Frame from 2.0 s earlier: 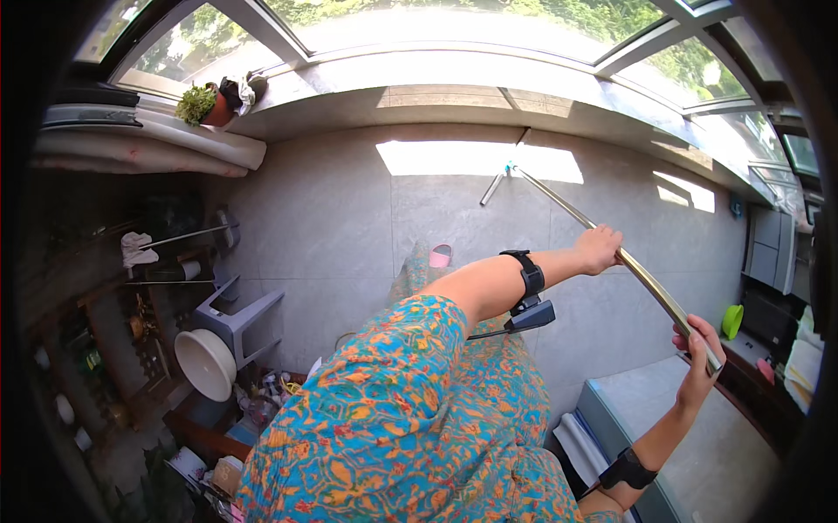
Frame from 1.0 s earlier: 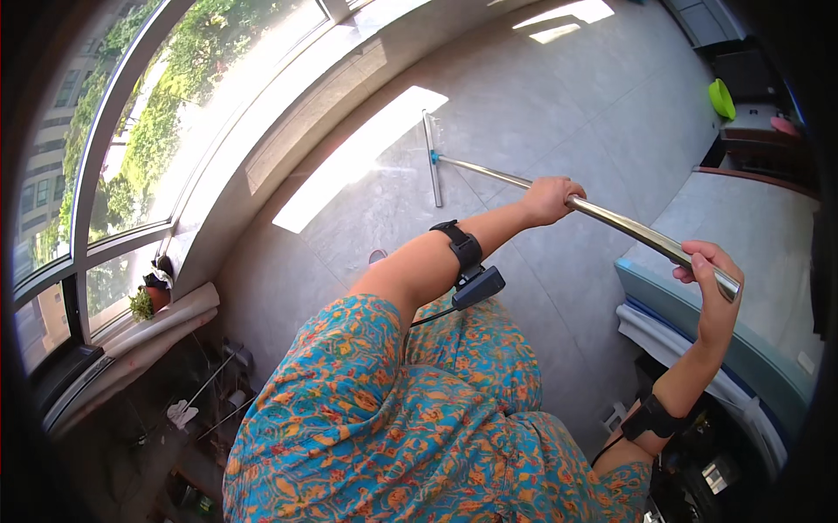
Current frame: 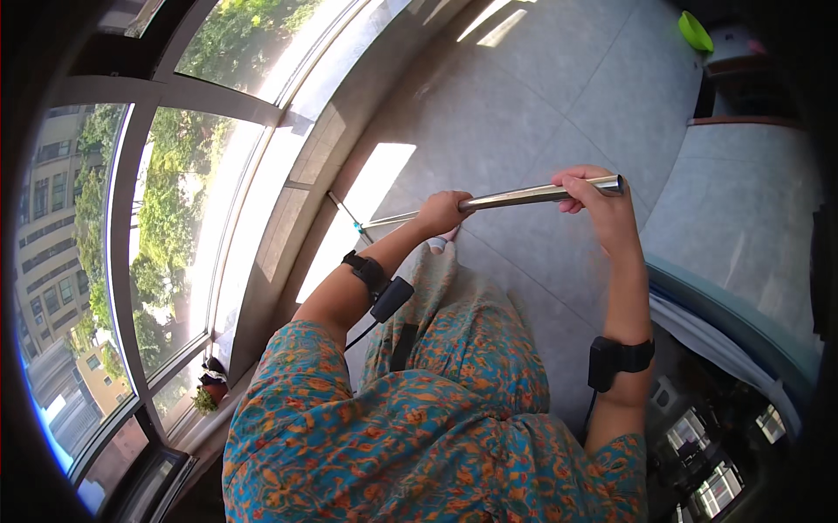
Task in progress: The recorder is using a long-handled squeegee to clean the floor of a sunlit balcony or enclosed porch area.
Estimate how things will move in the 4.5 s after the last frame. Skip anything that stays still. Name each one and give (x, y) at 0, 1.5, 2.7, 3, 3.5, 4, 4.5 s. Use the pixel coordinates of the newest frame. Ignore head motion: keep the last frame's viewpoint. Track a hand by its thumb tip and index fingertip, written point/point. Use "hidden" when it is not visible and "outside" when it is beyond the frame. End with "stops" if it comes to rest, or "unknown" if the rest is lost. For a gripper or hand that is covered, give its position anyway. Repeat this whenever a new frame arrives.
long-handled metal floor squeegee: (414, 216) (612, 155) (587, 264) (559, 407) (507, 426) (461, 354) (504, 270)
left hand: (472, 212)/(469, 206) (616, 201)/(622, 202) (567, 245)/(577, 239) (554, 394)/(572, 385) (504, 434)/(511, 428) (456, 383)/(462, 386) (411, 304)/(421, 296)
right hand: (569, 177)/(558, 179) (690, 284)/(685, 272) (601, 359)/(607, 353) (540, 463)/(550, 467) (495, 443)/(517, 439) (468, 327)/(464, 332) (474, 211)/(489, 207)

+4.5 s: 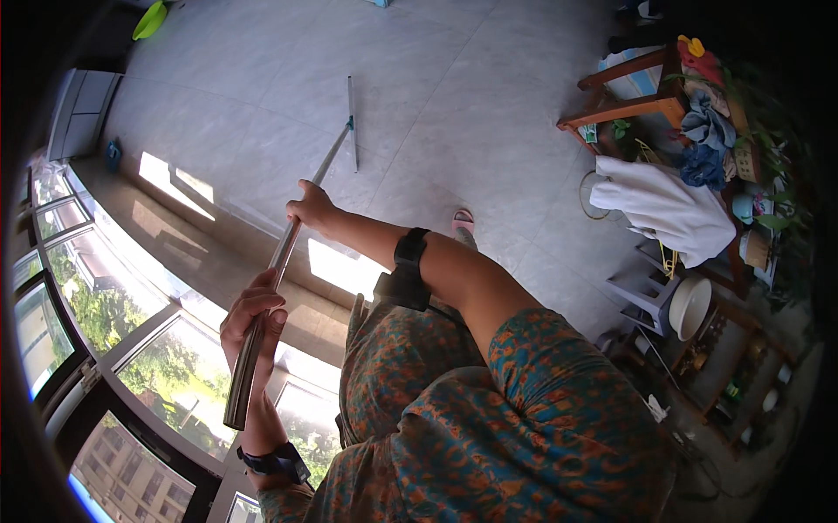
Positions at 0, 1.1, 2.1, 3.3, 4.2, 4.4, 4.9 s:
long-handled metal floor squeegee: (318, 178) (368, 228) (454, 111) (364, 21) outside outside outside
left hand: (286, 311)/(280, 300) (241, 265)/(245, 243) (416, 126)/(419, 111) (305, 25)/(302, 17) outside outside (315, 21)/(326, 31)
right hand: (291, 210)/(297, 189) (325, 226)/(336, 224) (456, 113)/(466, 103) (373, 39)/(383, 30) outside outside (368, 30)/(379, 34)

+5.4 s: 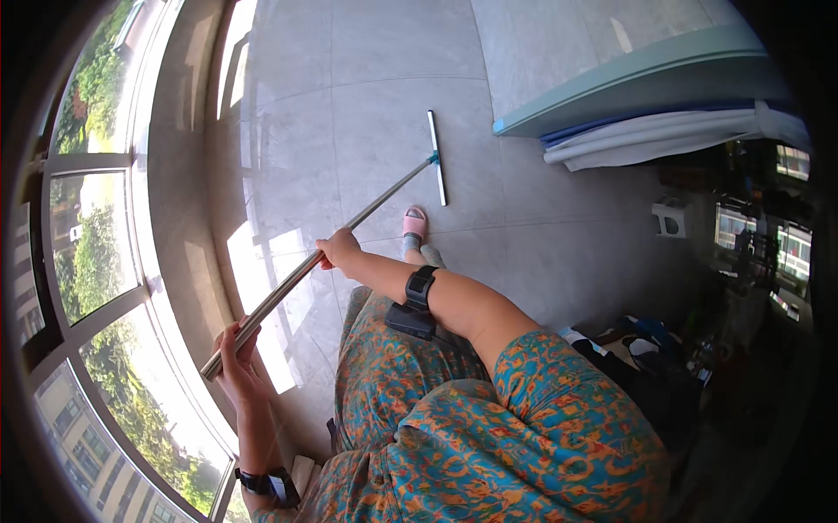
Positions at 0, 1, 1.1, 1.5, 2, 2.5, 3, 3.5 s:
long-handled metal floor squeegee: (356, 221) (367, 157) (352, 138) (369, 91) (398, 86) (298, 101) (394, 152) (279, 202)
left hand: (225, 334)/(237, 327) (288, 196)/(292, 189) (275, 187)/(276, 178) (290, 135)/(293, 131) (346, 98)/(344, 100) (279, 159)/(272, 150) (336, 190)/(336, 183) (293, 293)/(283, 279)
right hand: (315, 239)/(323, 248) (369, 153)/(370, 163) (349, 138)/(351, 149) (360, 99)/(371, 102) (397, 94)/(402, 104) (290, 111)/(295, 114) (392, 156)/(404, 162) (277, 200)/(282, 195)

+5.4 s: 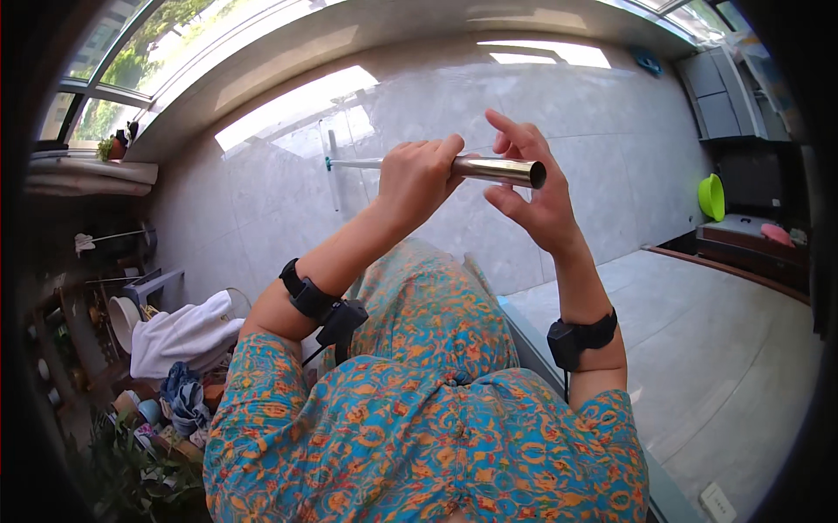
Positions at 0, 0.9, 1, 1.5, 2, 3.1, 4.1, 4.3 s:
long-handled metal floor squeegee: (380, 163) (486, 139) (462, 121) (473, 82) (461, 160) (510, 65) (494, 29) (534, 25)
left hand: (473, 163)/(454, 158) (484, 152)/(481, 155) (508, 122)/(508, 123) (527, 94)/(525, 92) (447, 179)/(446, 179) (545, 67)/(541, 66) (538, 46)/(533, 42) (580, 50)/(575, 46)
right hand: (495, 184)/(488, 125) (596, 82)/(590, 87) (630, 65)/(622, 69) (660, 42)/(649, 47) (546, 112)/(539, 114) (670, 43)/(656, 41) (625, 13)/(617, 16) (654, 20)/(647, 22)

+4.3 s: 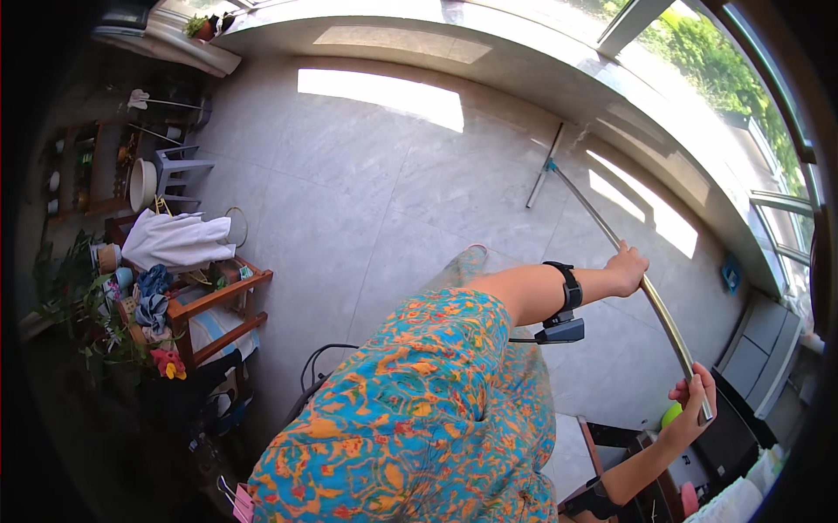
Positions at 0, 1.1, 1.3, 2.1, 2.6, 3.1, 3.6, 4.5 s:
long-handled metal floor squeegee: (609, 234) (445, 149) (461, 135) (607, 237) (543, 235) (645, 285) (535, 186) (419, 111)
left hand: (636, 280)/(637, 270) (447, 155)/(436, 140) (487, 165)/(478, 155) (635, 304)/(632, 283) (527, 237)/(523, 231) (630, 288)/(631, 282) (524, 192)/(523, 190) (427, 131)/(421, 122)
right hand: (698, 376)/(694, 363) (508, 192)/(504, 184) (570, 218)/(565, 210) (712, 422)/(707, 409) (637, 313)/(632, 303) (698, 370)/(698, 362) (650, 265)/(644, 254) (498, 138)/(495, 134)

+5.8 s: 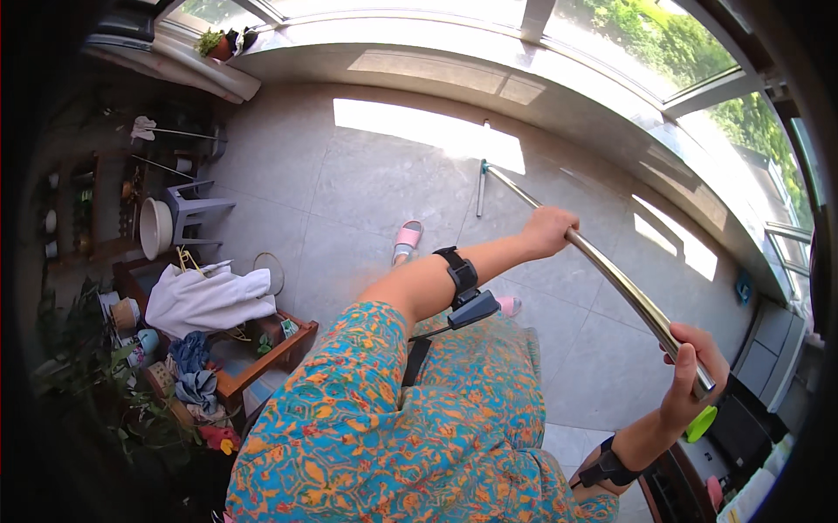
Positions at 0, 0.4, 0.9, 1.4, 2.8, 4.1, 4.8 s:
long-handled metal floor squeegee: (537, 205) (352, 142) (295, 125) (468, 168) (626, 384) (702, 314) (669, 290)
left hand: (575, 235)/(570, 232) (413, 164)/(409, 157) (335, 146)/(324, 129) (528, 226)/(532, 223) (611, 378)/(610, 370) (678, 319)/(679, 316) (698, 369)/(695, 354)
right hand: (685, 344)/(679, 331) (499, 161)/(495, 163) (334, 142)/(339, 135) (628, 281)/(616, 274) (612, 478)/(622, 471) (725, 378)/(730, 374) (735, 482)/(729, 478)

